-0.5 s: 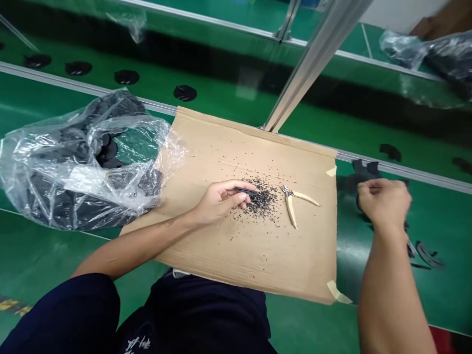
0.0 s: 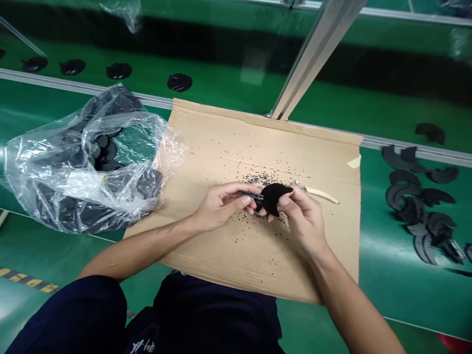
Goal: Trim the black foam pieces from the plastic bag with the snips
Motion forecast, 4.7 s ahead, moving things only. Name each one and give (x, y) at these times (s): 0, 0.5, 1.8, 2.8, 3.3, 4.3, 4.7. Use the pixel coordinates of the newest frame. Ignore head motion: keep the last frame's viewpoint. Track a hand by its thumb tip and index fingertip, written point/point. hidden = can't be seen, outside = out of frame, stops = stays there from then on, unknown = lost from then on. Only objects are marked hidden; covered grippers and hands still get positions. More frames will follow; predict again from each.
thin black plastic stem: (250, 195) (251, 201) (244, 195) (252, 210) stops
curved black foam piece: (275, 197) (304, 186) (261, 204) (262, 213) stops
left hand: (254, 198)/(260, 192) (256, 207)/(261, 200) (243, 198)/(254, 195) (251, 208)/(253, 214) (256, 218)/(252, 217) (254, 214)/(248, 211) (255, 215)/(245, 213)
right hand: (276, 193)/(277, 205) (316, 174)/(297, 184) (262, 212)/(261, 208) (257, 215)/(265, 222) stops

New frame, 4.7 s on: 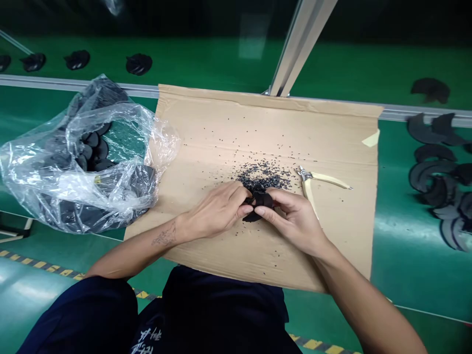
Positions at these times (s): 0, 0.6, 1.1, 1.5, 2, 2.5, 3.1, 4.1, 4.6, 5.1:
thin black plastic stem: (249, 202) (251, 208) (251, 211) (251, 211) (250, 213) (245, 217) (250, 211) stops
curved black foam piece: (260, 205) (261, 209) (262, 213) (263, 214) (262, 213) (258, 214) (262, 211) (264, 209) (268, 213) (267, 212)
left hand: (254, 207)/(244, 205) (258, 215)/(247, 208) (258, 220)/(245, 212) (260, 219)/(244, 212) (255, 220)/(245, 214) (251, 221)/(239, 227) (251, 209)/(250, 220) (250, 212)/(247, 211) (254, 210)/(248, 219) (254, 213)/(252, 211)
right hand: (255, 208)/(266, 215) (255, 211)/(264, 219) (256, 215)/(263, 222) (256, 212)/(264, 223) (254, 214)/(261, 221) (249, 218)/(260, 222) (256, 208)/(258, 213) (257, 210)/(260, 211) (263, 205)/(267, 215) (263, 210)/(261, 212)

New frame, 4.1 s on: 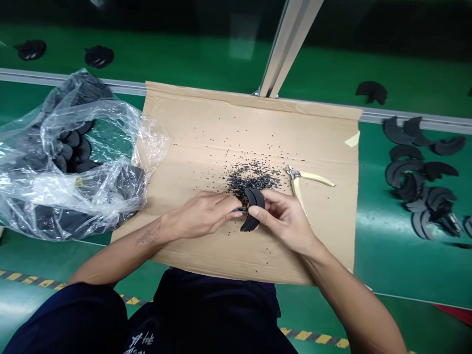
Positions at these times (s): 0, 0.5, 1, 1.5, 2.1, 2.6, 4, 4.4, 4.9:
cream-handled snips: (299, 179) (299, 179) (299, 179) (299, 179) (299, 179) (299, 179) (256, 206) (259, 208) (267, 216)
thin black plastic stem: (241, 208) (242, 206) (243, 209) (238, 214) (243, 219) hidden hidden hidden hidden
curved black foam piece: (254, 207) (258, 212) (257, 210) (252, 211) (225, 208) (258, 242) (249, 233) stops
curved black foam piece: (395, 132) (395, 132) (395, 132) (395, 132) (395, 132) (395, 130) (234, 203) (235, 209) (247, 218)
left hand: (241, 211)/(238, 210) (244, 209)/(239, 218) (244, 212)/(243, 210) (243, 215)/(242, 212) (237, 211)/(234, 210) (264, 230)/(273, 226) (257, 202)/(247, 208) (269, 204)/(252, 218) (269, 226)/(257, 217)
right hand: (247, 209)/(250, 210) (253, 204)/(257, 214) (253, 209)/(251, 210) (245, 213)/(254, 218) (372, 158)/(359, 155) (396, 129)/(408, 132) (275, 268)/(263, 158) (267, 270)/(272, 159) (285, 195)/(273, 198)

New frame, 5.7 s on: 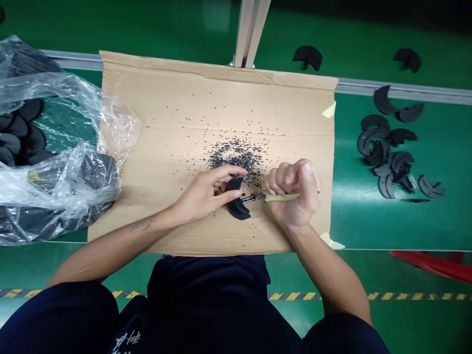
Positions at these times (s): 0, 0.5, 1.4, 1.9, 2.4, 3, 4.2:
cream-handled snips: (268, 198) (268, 199) (269, 199) (267, 203) (267, 203) (274, 207) (274, 208)
curved black foam piece: (233, 187) (242, 191) (240, 192) (240, 193) (242, 200) (244, 198) (249, 197)
left hand: (242, 193)/(246, 176) (247, 198)/(256, 183) (243, 196)/(254, 185) (243, 197)/(254, 187) (245, 199)/(255, 187) (248, 201)/(253, 190) (243, 195)/(251, 189)
right hand: (307, 158)/(288, 184) (298, 166)/(283, 189) (322, 158)/(290, 185) (311, 168)/(284, 192) (301, 173)/(283, 194) (302, 177)/(282, 195) (303, 177)/(282, 193)

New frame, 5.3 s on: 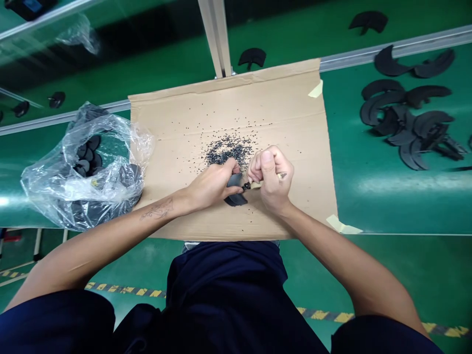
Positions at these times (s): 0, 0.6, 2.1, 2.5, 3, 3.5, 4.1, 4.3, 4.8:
left hand: (238, 188)/(236, 174) (238, 191)/(228, 189) (238, 185)/(237, 177) (240, 181)/(243, 175) (239, 182)/(242, 175) (240, 184)/(238, 178) (239, 185)/(229, 183) (238, 188)/(229, 186) (239, 185)/(232, 183)
right hand: (264, 149)/(261, 169) (265, 148)/(261, 168) (265, 153)/(261, 170) (266, 155)/(261, 173) (281, 147)/(269, 168) (279, 150)/(267, 171) (270, 161)/(264, 177) stops

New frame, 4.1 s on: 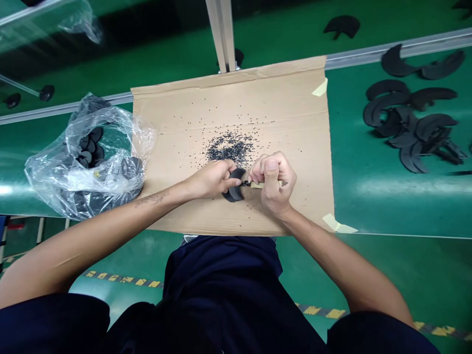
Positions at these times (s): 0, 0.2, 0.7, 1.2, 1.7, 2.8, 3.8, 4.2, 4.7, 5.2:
cream-handled snips: (255, 184) (255, 183) (254, 184) (254, 184) (255, 185) (308, 156) stops
curved black foam piece: (233, 195) (234, 195) (235, 195) (234, 196) (238, 195) (217, 129) (222, 148) (219, 150) (221, 150) (216, 149)
curved black foam piece: (236, 175) (237, 177) (236, 176) (240, 176) (237, 177) (202, 133) (203, 149) (207, 156) (213, 156) (209, 148)
left hand: (239, 182)/(230, 179) (238, 184)/(230, 182) (239, 182)/(233, 179) (238, 180)/(238, 176) (238, 181)/(241, 175) (203, 138)/(202, 123) (213, 148)/(215, 147) (207, 137)/(212, 140) (206, 135)/(209, 145) (201, 135)/(199, 151)
right hand: (270, 158)/(264, 174) (270, 157)/(264, 174) (270, 159)/(264, 174) (269, 159)/(263, 175) (270, 160)/(263, 176) (212, 144)/(216, 137) (214, 151)/(218, 150) (213, 148)/(220, 151) (217, 143)/(217, 146) (212, 142)/(209, 148)

